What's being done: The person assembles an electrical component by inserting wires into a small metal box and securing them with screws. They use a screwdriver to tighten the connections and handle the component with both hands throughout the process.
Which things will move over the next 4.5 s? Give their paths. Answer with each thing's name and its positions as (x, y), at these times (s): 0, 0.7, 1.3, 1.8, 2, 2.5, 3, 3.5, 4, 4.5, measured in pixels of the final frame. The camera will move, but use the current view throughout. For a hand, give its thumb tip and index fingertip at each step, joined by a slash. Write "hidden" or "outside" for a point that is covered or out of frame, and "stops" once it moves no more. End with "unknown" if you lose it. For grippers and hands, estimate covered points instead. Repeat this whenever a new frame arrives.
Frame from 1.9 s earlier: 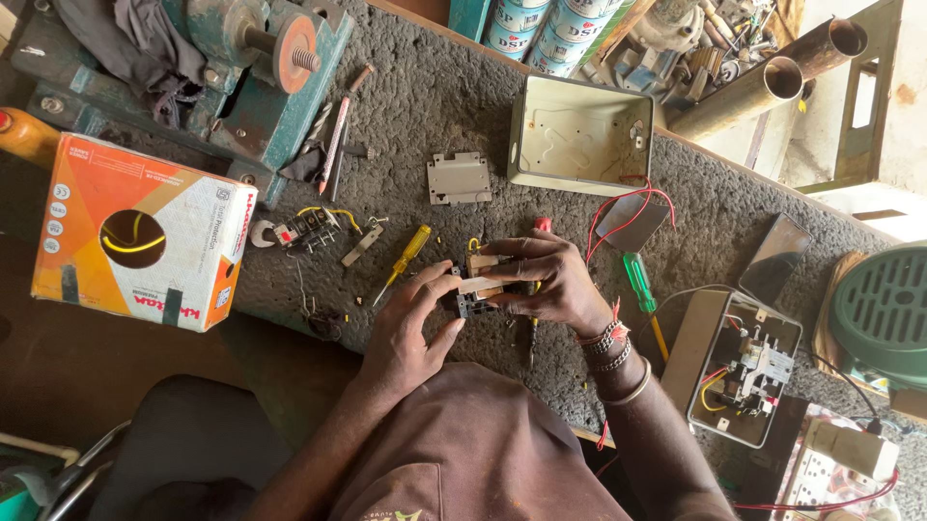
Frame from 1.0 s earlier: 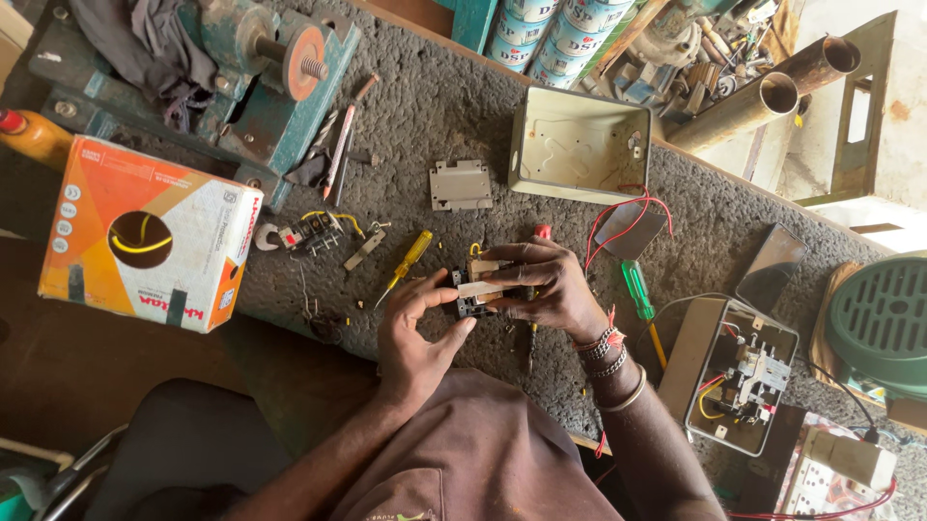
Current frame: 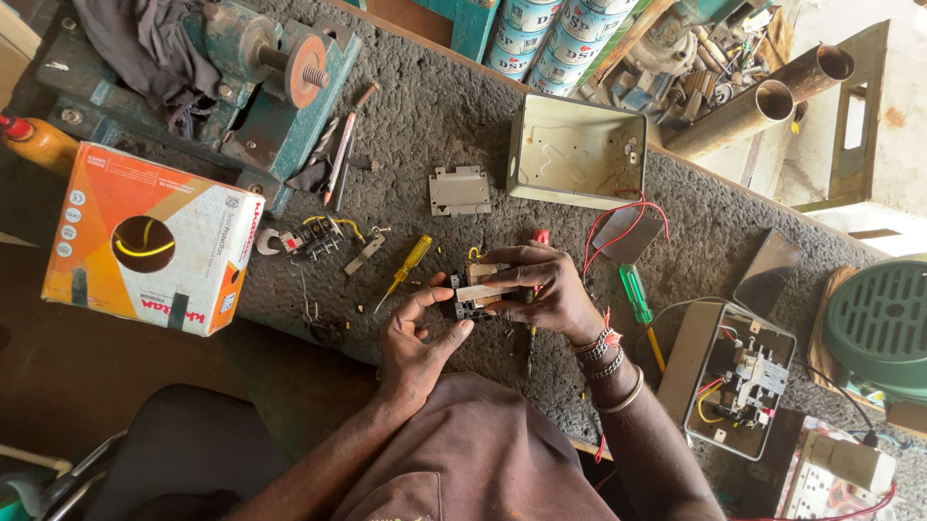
coil and iron core with yellow wires: (484, 287) (482, 285) (487, 283) (489, 283) (492, 281) (503, 281) (516, 328) (523, 363) (505, 295) (495, 265)
left hand: (466, 327)/(453, 297) (463, 326)/(462, 310) (464, 324)/(436, 291) (467, 324)/(436, 291) (470, 328)/(437, 284) (470, 328)/(435, 278) (481, 319)/(482, 255) (495, 377)/(513, 294) (488, 320)/(449, 269) (489, 303)/(440, 286)
right hand: (493, 316)/(481, 280) (490, 316)/(480, 276) (493, 315)/(485, 275) (494, 314)/(488, 276) (496, 312)/(491, 274) (507, 313)/(506, 272) (537, 358)/(519, 322) (561, 401)/(534, 374) (580, 283)/(580, 283) (475, 294)/(513, 261)

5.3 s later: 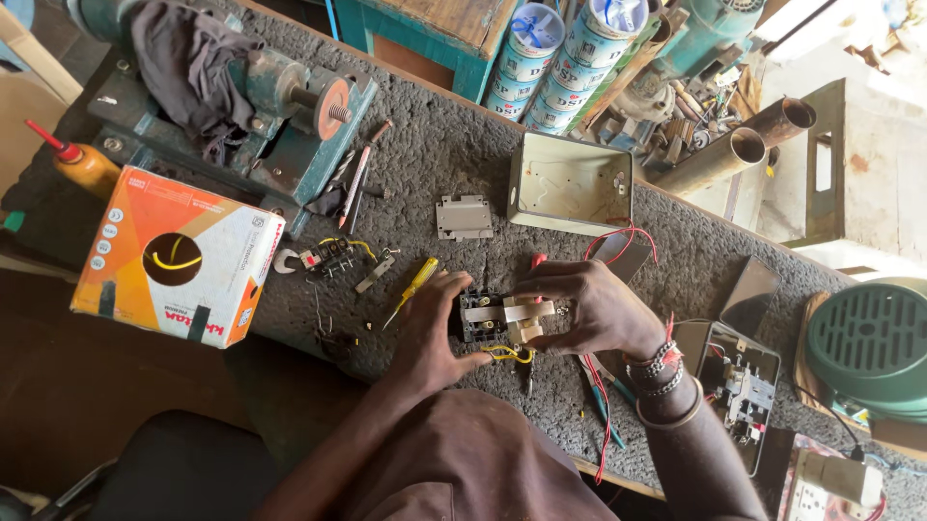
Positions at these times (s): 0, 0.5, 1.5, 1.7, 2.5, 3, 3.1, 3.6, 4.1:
black contactor housing: (482, 318) (486, 317) (578, 263) (580, 250) (589, 217) (594, 211) (593, 210) (593, 208) (583, 204)
coil and iron core with yellow wires: (526, 317) (530, 305) (647, 221) (646, 205) (626, 167) stops
left hand: (488, 358)/(464, 278) (489, 348)/(474, 293) (607, 305)/(589, 201) (619, 296)/(599, 199) (619, 268)/(588, 177) (621, 266)/(587, 167) (619, 266)/(582, 170) (619, 266)/(586, 162) (616, 260)/(579, 150)
right hand: (539, 351)/(512, 290) (540, 336)/(511, 281) (668, 254)/(626, 178) (674, 229)/(620, 160) (666, 189)/(603, 118) stops

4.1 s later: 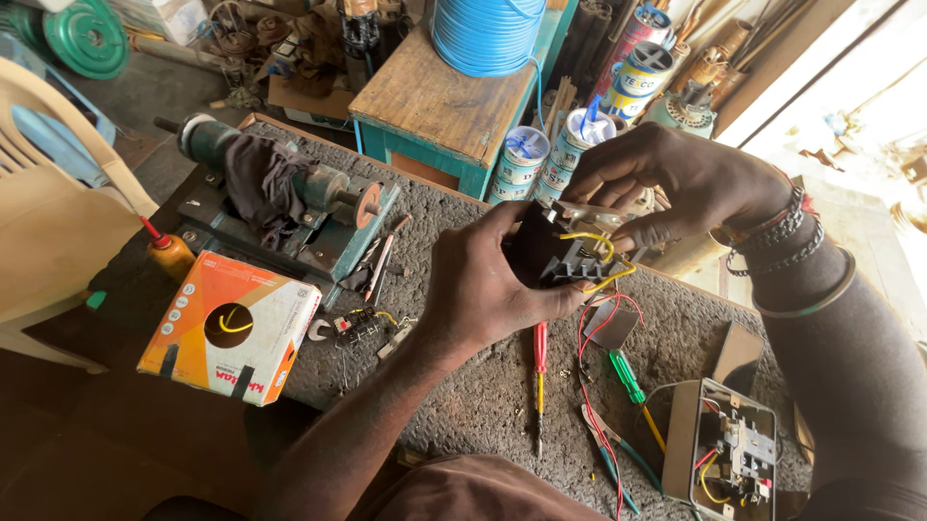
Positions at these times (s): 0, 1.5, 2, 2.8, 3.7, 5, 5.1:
black contactor housing: (556, 252) (517, 317) (498, 353) (494, 356) (493, 359) (528, 318) (529, 318)
coil and iron core with yellow wires: (587, 227) (547, 300) (517, 339) (511, 349) (509, 347) (526, 295) (527, 297)
left hand: (585, 292)/(549, 215) (545, 343)/(518, 286) (518, 372)/(494, 332) (510, 374)/(494, 335) (504, 374)/(491, 334) (517, 317)/(507, 304) (519, 320)/(510, 305)
right hand: (619, 245)/(566, 193) (553, 321)/(530, 283) (524, 361)/(510, 322) (524, 370)/(513, 325) (517, 366)/(514, 324) (529, 343)/(536, 270) (532, 343)/(538, 273)

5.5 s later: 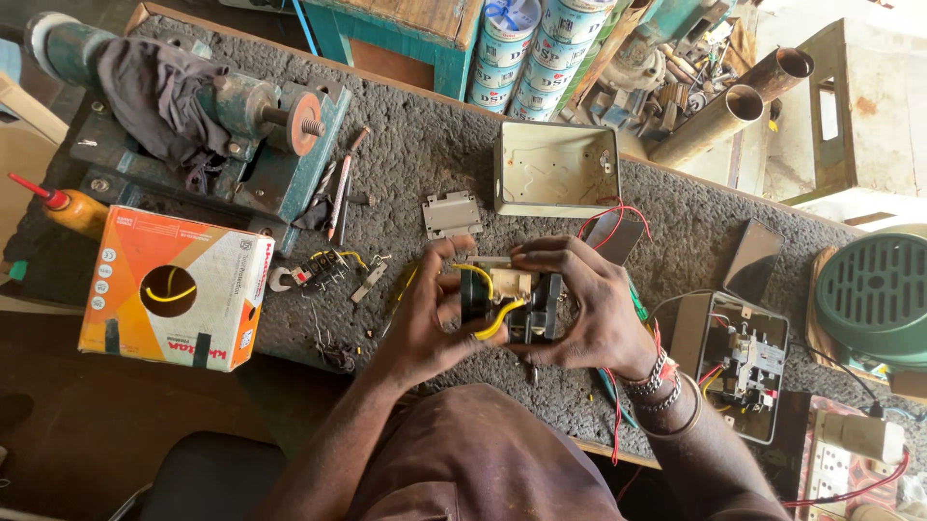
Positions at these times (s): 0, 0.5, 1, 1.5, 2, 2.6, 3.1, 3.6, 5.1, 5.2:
black contactor housing: (511, 311) (510, 335) (500, 337) (460, 334) (461, 330) (461, 312) (460, 314) (450, 317) (449, 301) (448, 301)
coil and iron core with yellow wires: (508, 284) (513, 302) (503, 313) (484, 339) (467, 348) (465, 329) (466, 333) (466, 321) (456, 301) (455, 301)
grey metal cover plate: (450, 216) (450, 216) (450, 216) (450, 216) (450, 216) (450, 216) (450, 216) (450, 216) (531, 312) (530, 314)
left hand: (502, 334)/(473, 250) (502, 394)/(463, 261) (457, 299)/(460, 245) (461, 324)/(470, 302) (459, 341)/(470, 306) (460, 328)/(455, 291) (463, 331)/(458, 291) (460, 325)/(452, 286) (434, 305)/(429, 277) (432, 304)/(425, 274)
right hand: (518, 348)/(523, 260) (509, 379)/(529, 281) (515, 384)/(528, 314) (500, 355)/(494, 359) (482, 360)/(484, 361) (485, 336)/(470, 288) (480, 328)/(473, 288) (487, 254)/(488, 212) (531, 340)/(542, 291) (526, 345)/(546, 291)

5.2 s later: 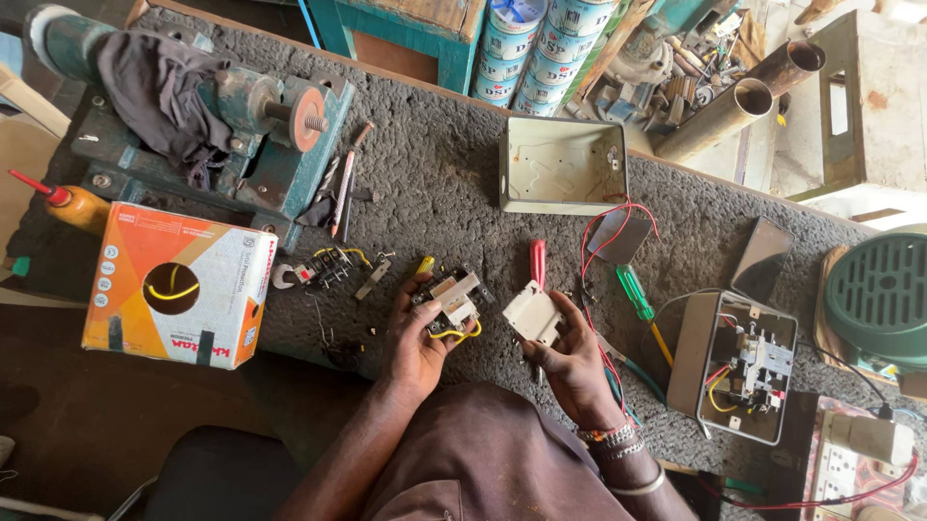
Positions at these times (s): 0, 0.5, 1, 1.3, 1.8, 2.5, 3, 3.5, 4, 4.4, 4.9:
black contactor housing: (449, 301) (439, 295) (443, 295) (446, 295) (451, 304) (441, 317) hidden hidden hidden (398, 305) hidden
coil and iron core with yellow wires: (456, 301) (446, 295) (452, 296) (455, 296) (460, 303) (484, 328) (486, 327) (487, 336) (457, 327) (432, 320) (389, 317)
grey metal cover plate: (532, 314) (502, 317) (495, 318) (495, 315) (523, 289) (465, 302) (467, 299) (466, 301) (464, 297) (415, 280) (363, 275)
left hand: (433, 304)/(426, 274) (423, 304)/(416, 269) (430, 303)/(419, 272) (431, 305)/(420, 274) (415, 303)/(426, 280) (416, 300)/(436, 280) (439, 310)/(443, 283) (446, 321)/(442, 286) (454, 312)/(443, 288) (406, 292)/(400, 271) (352, 289)/(347, 264)
right hand: (527, 346)/(548, 291) (496, 347)/(527, 285) (489, 352)/(514, 283) (491, 348)/(513, 283) (516, 322)/(541, 263) (449, 336)/(484, 265) (451, 333)/(489, 264) (452, 345)/(488, 267) (467, 340)/(492, 268) (526, 343)/(521, 330) (539, 335)/(541, 316)

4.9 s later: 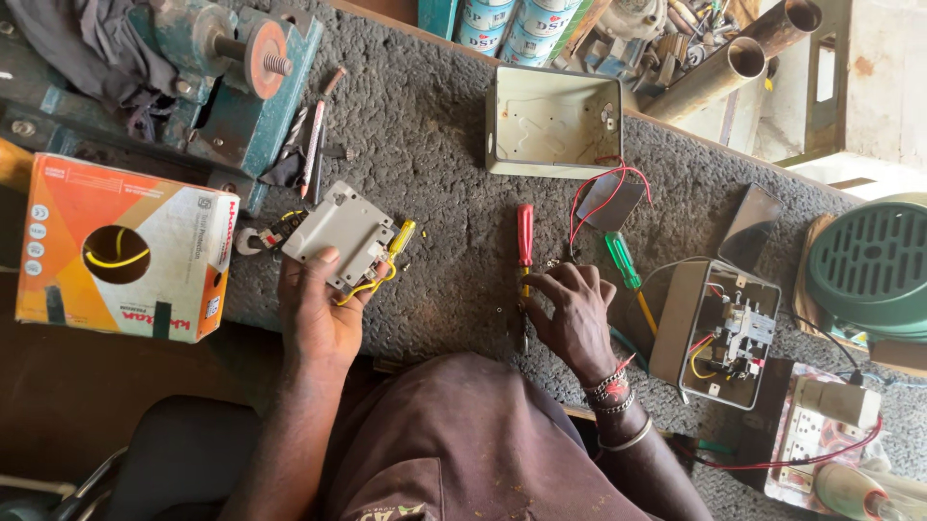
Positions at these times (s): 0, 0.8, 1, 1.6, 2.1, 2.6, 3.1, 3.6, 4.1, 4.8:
coil and iron core with yellow wires: (368, 282) (400, 296) (419, 299) (426, 301) (430, 302) (433, 302) (452, 312) (452, 320) stops
grey metal cover plate: (339, 236) (378, 252) (400, 257) (413, 259) (415, 261) (417, 262) (448, 273) (451, 282) stops
red-handled screwdriver: (524, 266) (549, 259) stops
left hand: (327, 251)/(321, 222) (369, 266)/(362, 239) (391, 268)/(382, 244) (402, 268)/(395, 245) (405, 270)/(398, 248) (406, 271)/(400, 245) (435, 278)/(423, 250) (442, 291)/(431, 261) stops
right hand: (525, 302)/(528, 283) (514, 317)/(515, 311) (508, 314)/(509, 306) (506, 316)/(505, 307) (508, 313)/(503, 308) (505, 317)/(501, 308) (503, 309)/(500, 306) (512, 291)/(507, 290) (503, 293)/(499, 290) (502, 295)/(497, 286)

